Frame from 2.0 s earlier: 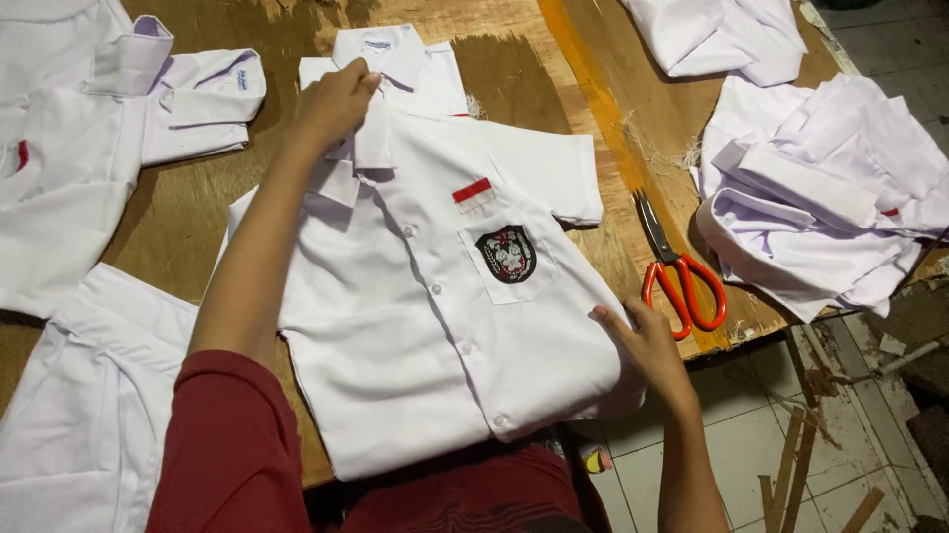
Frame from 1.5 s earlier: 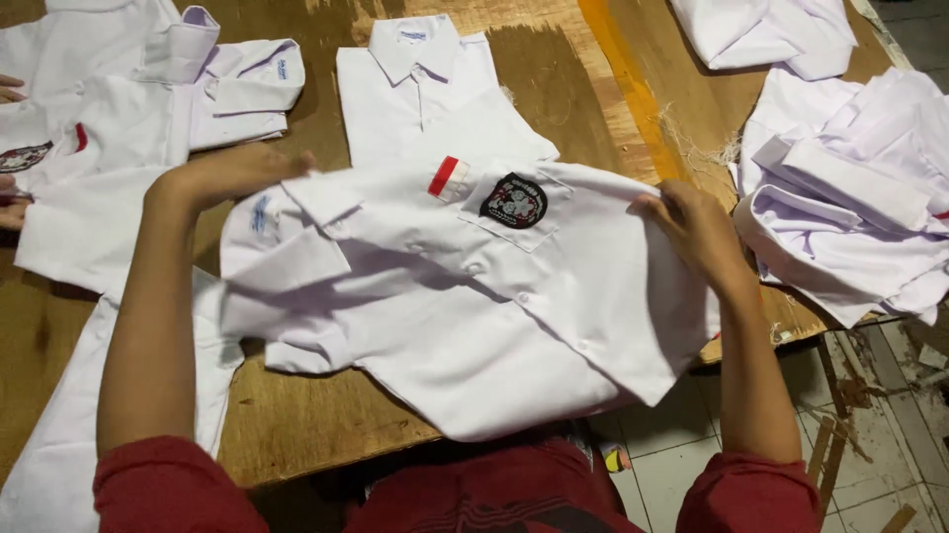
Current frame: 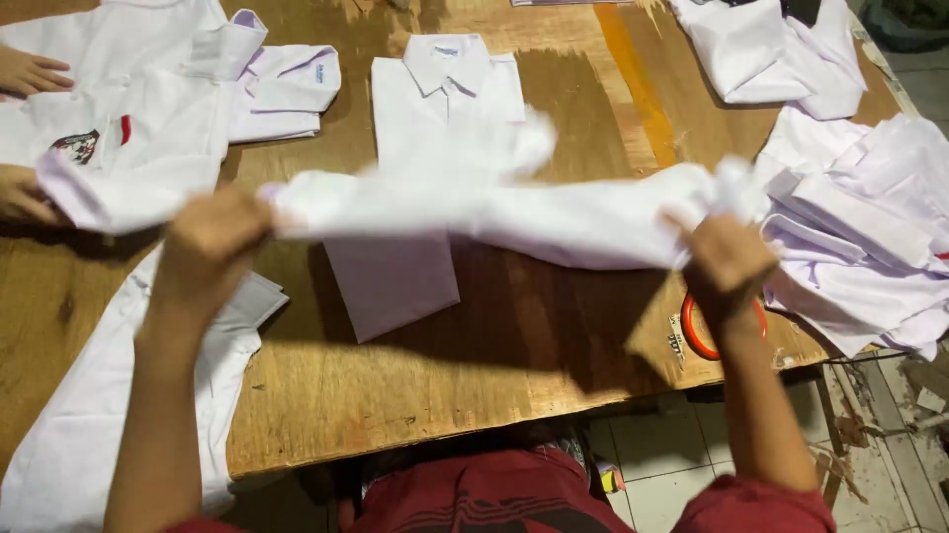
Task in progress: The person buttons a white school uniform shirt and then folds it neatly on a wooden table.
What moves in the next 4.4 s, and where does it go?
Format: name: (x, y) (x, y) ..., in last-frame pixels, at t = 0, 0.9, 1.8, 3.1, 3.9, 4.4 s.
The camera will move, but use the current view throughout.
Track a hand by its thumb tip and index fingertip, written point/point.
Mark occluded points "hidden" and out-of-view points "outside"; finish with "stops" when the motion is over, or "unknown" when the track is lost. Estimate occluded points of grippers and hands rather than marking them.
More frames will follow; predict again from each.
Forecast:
white short-sleeved school uniform shirt: (482, 210) (480, 291) (478, 295) (478, 308) (487, 309) (471, 333)
left hand: (257, 221)/(267, 228) (333, 343)/(337, 323) (358, 391)/(352, 366) (304, 350)/(286, 335) (276, 336)/(294, 330) (291, 301)/(279, 263)
right hand: (694, 214)/(668, 214) (692, 329)/(726, 325) (498, 381)/(496, 333) (692, 310)/(695, 299) (715, 358)/(728, 353) (646, 264)/(645, 258)

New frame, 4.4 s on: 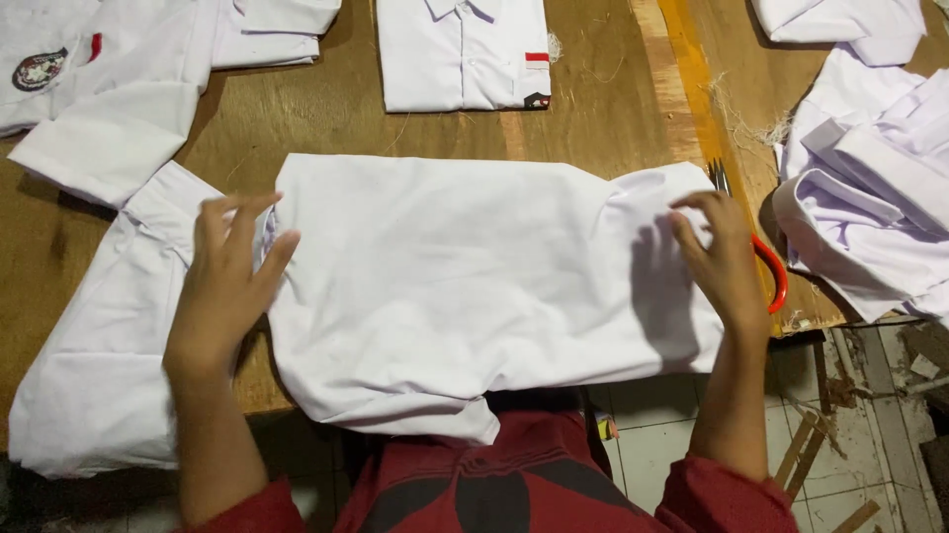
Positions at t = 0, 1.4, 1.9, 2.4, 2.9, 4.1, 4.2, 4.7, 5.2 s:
white short-sleeved school uniform shirt: (482, 281) (487, 277) (485, 251) (487, 248) (491, 254) (489, 260) (487, 259) (490, 259) (486, 250)
left hand: (292, 240)/(278, 199) (313, 144)/(318, 133) (315, 98)/(311, 59) (338, 94)/(333, 77) (440, 233)/(444, 188) (383, 168)/(365, 126) (379, 167)/(363, 127) (389, 222)/(392, 188) (282, 172)/(277, 159)
right hand: (672, 216)/(670, 209) (665, 148)/(688, 147) (683, 102)/(705, 91) (674, 113)/(687, 87) (533, 159)/(527, 131) (642, 119)/(650, 94) (643, 121)/(657, 97) (414, 209)/(395, 174) (357, 285)/(333, 248)

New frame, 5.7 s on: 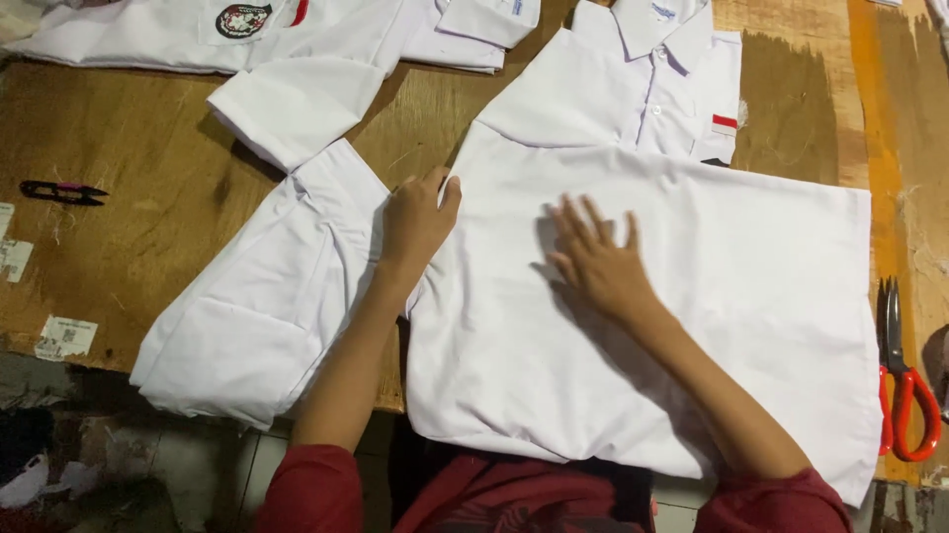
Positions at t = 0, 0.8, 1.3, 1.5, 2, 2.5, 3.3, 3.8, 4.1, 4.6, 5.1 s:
left hand: (454, 182)/(445, 184) (458, 183)/(458, 178) (468, 183)/(454, 177) (475, 188)/(480, 158) (487, 212)/(500, 195) (487, 211)/(503, 197) (488, 211)/(502, 199) (487, 210)/(501, 197) (488, 209)/(505, 196) (525, 240)/(554, 219) (580, 245)/(598, 228)
right hand: (551, 256)/(552, 209) (487, 336)/(483, 284) (580, 339)/(577, 297) (535, 326)/(524, 289) (605, 320)/(631, 286) (492, 386)/(489, 337) (687, 361)/(696, 324) (576, 310)/(586, 269) (626, 300)/(645, 259) (709, 291)/(728, 257) (611, 372)/(620, 329)

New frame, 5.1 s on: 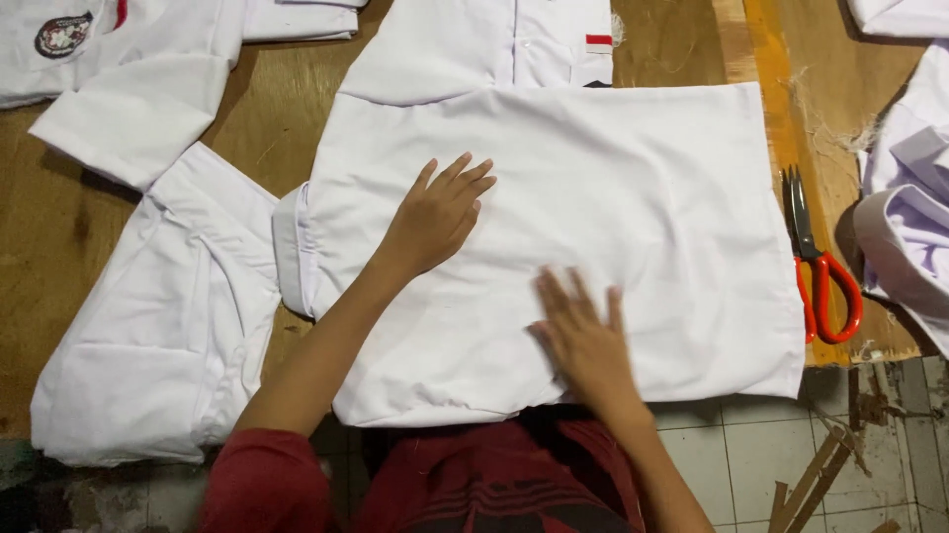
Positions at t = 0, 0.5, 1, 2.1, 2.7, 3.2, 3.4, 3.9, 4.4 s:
left hand: (477, 203)/(494, 181) (480, 199)/(497, 179) (494, 213)/(512, 197) (499, 335)/(492, 276) (497, 335)/(486, 280) (494, 335)/(486, 284) stops
right hand: (534, 325)/(535, 280) (416, 376)/(404, 325) (638, 310)/(647, 270) (712, 316)/(740, 288) (533, 374)/(531, 337) (725, 290)/(735, 266) (618, 296)/(625, 277) (694, 227)/(698, 233) (713, 207)/(750, 172)

